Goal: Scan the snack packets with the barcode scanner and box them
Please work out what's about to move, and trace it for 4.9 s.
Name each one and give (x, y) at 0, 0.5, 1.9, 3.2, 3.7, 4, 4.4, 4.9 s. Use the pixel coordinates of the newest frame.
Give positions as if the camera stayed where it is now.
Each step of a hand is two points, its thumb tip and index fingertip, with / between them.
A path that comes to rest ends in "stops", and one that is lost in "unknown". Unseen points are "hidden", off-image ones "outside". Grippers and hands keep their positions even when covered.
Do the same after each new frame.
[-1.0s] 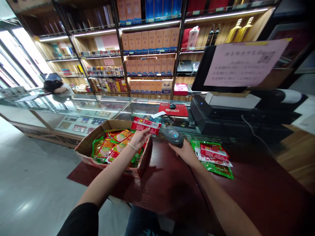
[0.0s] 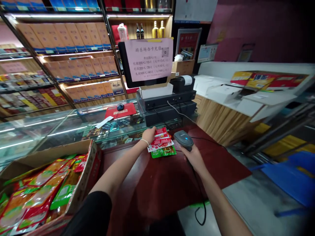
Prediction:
black barcode scanner: (184, 140) (169, 137) (80, 159) (93, 145) (148, 143) (180, 144) (183, 147) (140, 146)
red-edged orange snack packet: hidden hidden (52, 179) (74, 152) (120, 142) (162, 145) (167, 147) (166, 150)
left hand: (155, 134)/(157, 132) (142, 135)/(145, 133) (43, 176)/(42, 176) (66, 161)/(68, 154) (113, 147)/(111, 147) (156, 148)/(157, 147) (165, 162)/(166, 151) (106, 165)/(110, 155)
right hand: (179, 146)/(182, 144) (164, 144)/(167, 145) (74, 171)/(82, 163) (89, 157)/(95, 145) (148, 150)/(151, 145) (176, 150)/(178, 147) (179, 153)/(182, 150) (135, 156)/(140, 153)

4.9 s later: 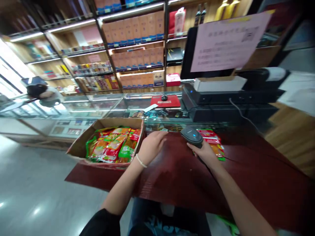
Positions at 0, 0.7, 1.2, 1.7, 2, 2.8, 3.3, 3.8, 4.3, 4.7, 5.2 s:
black barcode scanner: (192, 136) (137, 133) (144, 131) (156, 127) (162, 129) (247, 149) (248, 148) (190, 132) (140, 128) (140, 130) (148, 128)
orange snack packet: hidden (117, 140) (117, 132) (137, 121) (142, 121) (209, 138) stops
long red snack packet: hidden hidden (119, 147) (119, 147) (119, 147) (119, 147) (119, 147) (119, 147) (119, 147) (121, 142) (121, 132)
left hand: (167, 141)/(170, 135) (121, 147)/(118, 142) (112, 135)/(113, 139) (132, 123)/(133, 125) (137, 123)/(138, 123) (205, 135)/(208, 134) (208, 142)/(208, 133) (152, 124)/(155, 120) (115, 135)/(115, 134) (120, 151)/(121, 143) (122, 135)/(125, 130)
right hand: (187, 144)/(189, 143) (135, 140)/(138, 137) (141, 139)/(144, 137) (155, 136)/(158, 126) (160, 137)/(161, 130) (238, 154)/(239, 152) (238, 153)/(240, 154) (183, 138)/(187, 140) (136, 136)/(141, 135) (137, 138)/(142, 138) (145, 136)/(149, 134)

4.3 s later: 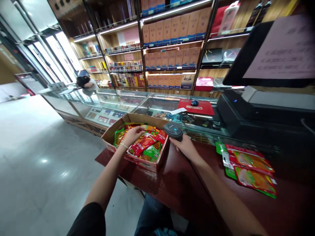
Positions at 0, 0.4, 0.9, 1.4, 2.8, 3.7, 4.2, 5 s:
black barcode scanner: (174, 131) (173, 133) (183, 133) (182, 136) outside (187, 135) (174, 135) (192, 135)
long red snack packet: (143, 144) (150, 139) (155, 131) (163, 131) (278, 190) (267, 189) stops
long red snack packet: (160, 136) (160, 136) (160, 136) (160, 136) (160, 136) (160, 136) (160, 136) (161, 128)
left hand: (145, 132)/(145, 130) (147, 148)/(148, 140) (156, 133)/(157, 129) (160, 136)/(161, 136) (269, 202)/(272, 185) (150, 136)/(153, 133) (150, 148)/(151, 138) (161, 129)/(159, 129)
right hand: (169, 138)/(173, 138) (170, 140)/(173, 141) (179, 141)/(181, 139) (180, 145)/(180, 136) outside (182, 143)/(186, 146) (170, 142)/(175, 144) (186, 141)/(190, 144)

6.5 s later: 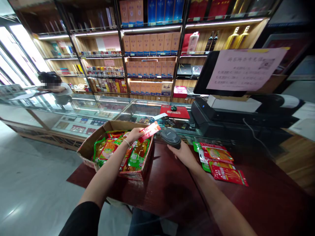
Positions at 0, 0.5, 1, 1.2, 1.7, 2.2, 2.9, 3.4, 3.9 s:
black barcode scanner: (170, 137) (208, 151) (283, 184) (294, 192) (266, 173) (189, 135) (147, 133) (154, 132) (164, 135)
long red snack packet: (149, 131) (178, 137) (238, 171) (238, 174) (230, 177) stops
red-edged orange snack packet: hidden hidden hidden hidden hidden hidden (131, 139) (135, 137) (143, 127)
left hand: (146, 134)/(148, 136) (177, 139)/(177, 135) (231, 170)/(236, 166) (240, 190)/(237, 174) (226, 170)/(225, 162) (157, 139)/(156, 134) (129, 138)/(130, 137) (133, 134)/(134, 134) (142, 128)/(141, 130)
right hand: (168, 146)/(169, 140) (204, 158)/(204, 155) (273, 186)/(269, 186) (283, 194)/(281, 197) (257, 177)/(255, 176) (185, 143)/(188, 146) (144, 140)/(145, 136) (151, 138)/(154, 139) (160, 142)/(164, 144)

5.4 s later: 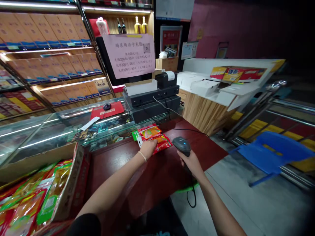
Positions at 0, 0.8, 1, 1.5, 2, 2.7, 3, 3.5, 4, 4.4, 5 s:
black barcode scanner: (182, 146) (150, 142) (122, 146) (42, 176) (36, 171) (37, 169) (49, 161) (99, 152) (136, 148) (179, 147) (163, 141)
green-edged snack packet: hidden hidden hidden (4, 197) (27, 183) (8, 174) (19, 166) (79, 136) (122, 136) (157, 134) (158, 137)
left hand: (155, 144)/(156, 144) (116, 150)/(119, 142) (71, 167)/(74, 158) outside (36, 195)/(34, 178) outside outside/(5, 178) (58, 147)/(69, 141) (111, 136)/(112, 134) (151, 135)/(151, 133) (129, 136)/(129, 131)
right hand: (178, 151)/(181, 152) (145, 151)/(151, 154) (116, 157)/(125, 159) (34, 194)/(49, 184) (29, 187)/(43, 174) (27, 184)/(46, 176) (39, 175)/(59, 169) (93, 166)/(99, 154) (132, 157)/(136, 154) (174, 153)/(178, 157) (157, 150)/(163, 154)

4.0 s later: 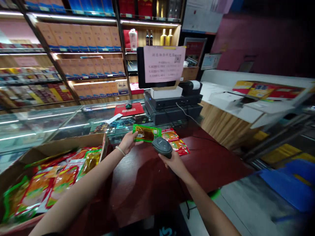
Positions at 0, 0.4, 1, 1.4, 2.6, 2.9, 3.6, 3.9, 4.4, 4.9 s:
black barcode scanner: (162, 147) (203, 155) (188, 146) (131, 147) (99, 155) (91, 155) (140, 136) (158, 135) (149, 136) (93, 144)
green-edged snack packet: (147, 134) (176, 139) (176, 142) stops
small red-orange snack packet: (63, 184) (63, 184) (63, 184) hidden (65, 166) (63, 166) (121, 143) (147, 143) stops
left hand: (139, 132)/(140, 131) (172, 138)/(172, 136) (156, 135)/(155, 131) (88, 156)/(92, 149) (58, 167)/(62, 166) (56, 167)/(59, 167) (116, 147)/(115, 139) (146, 146)/(144, 141) (134, 141)/(136, 134) (62, 169)/(63, 162)
right hand: (159, 154)/(160, 152) (198, 159)/(201, 164) (182, 153)/(186, 158) (126, 158)/(134, 159) (94, 166)/(100, 159) (88, 166)/(94, 160) (138, 143)/(142, 144) (154, 141)/(158, 142) (145, 144)/(150, 139) (88, 155)/(95, 151)

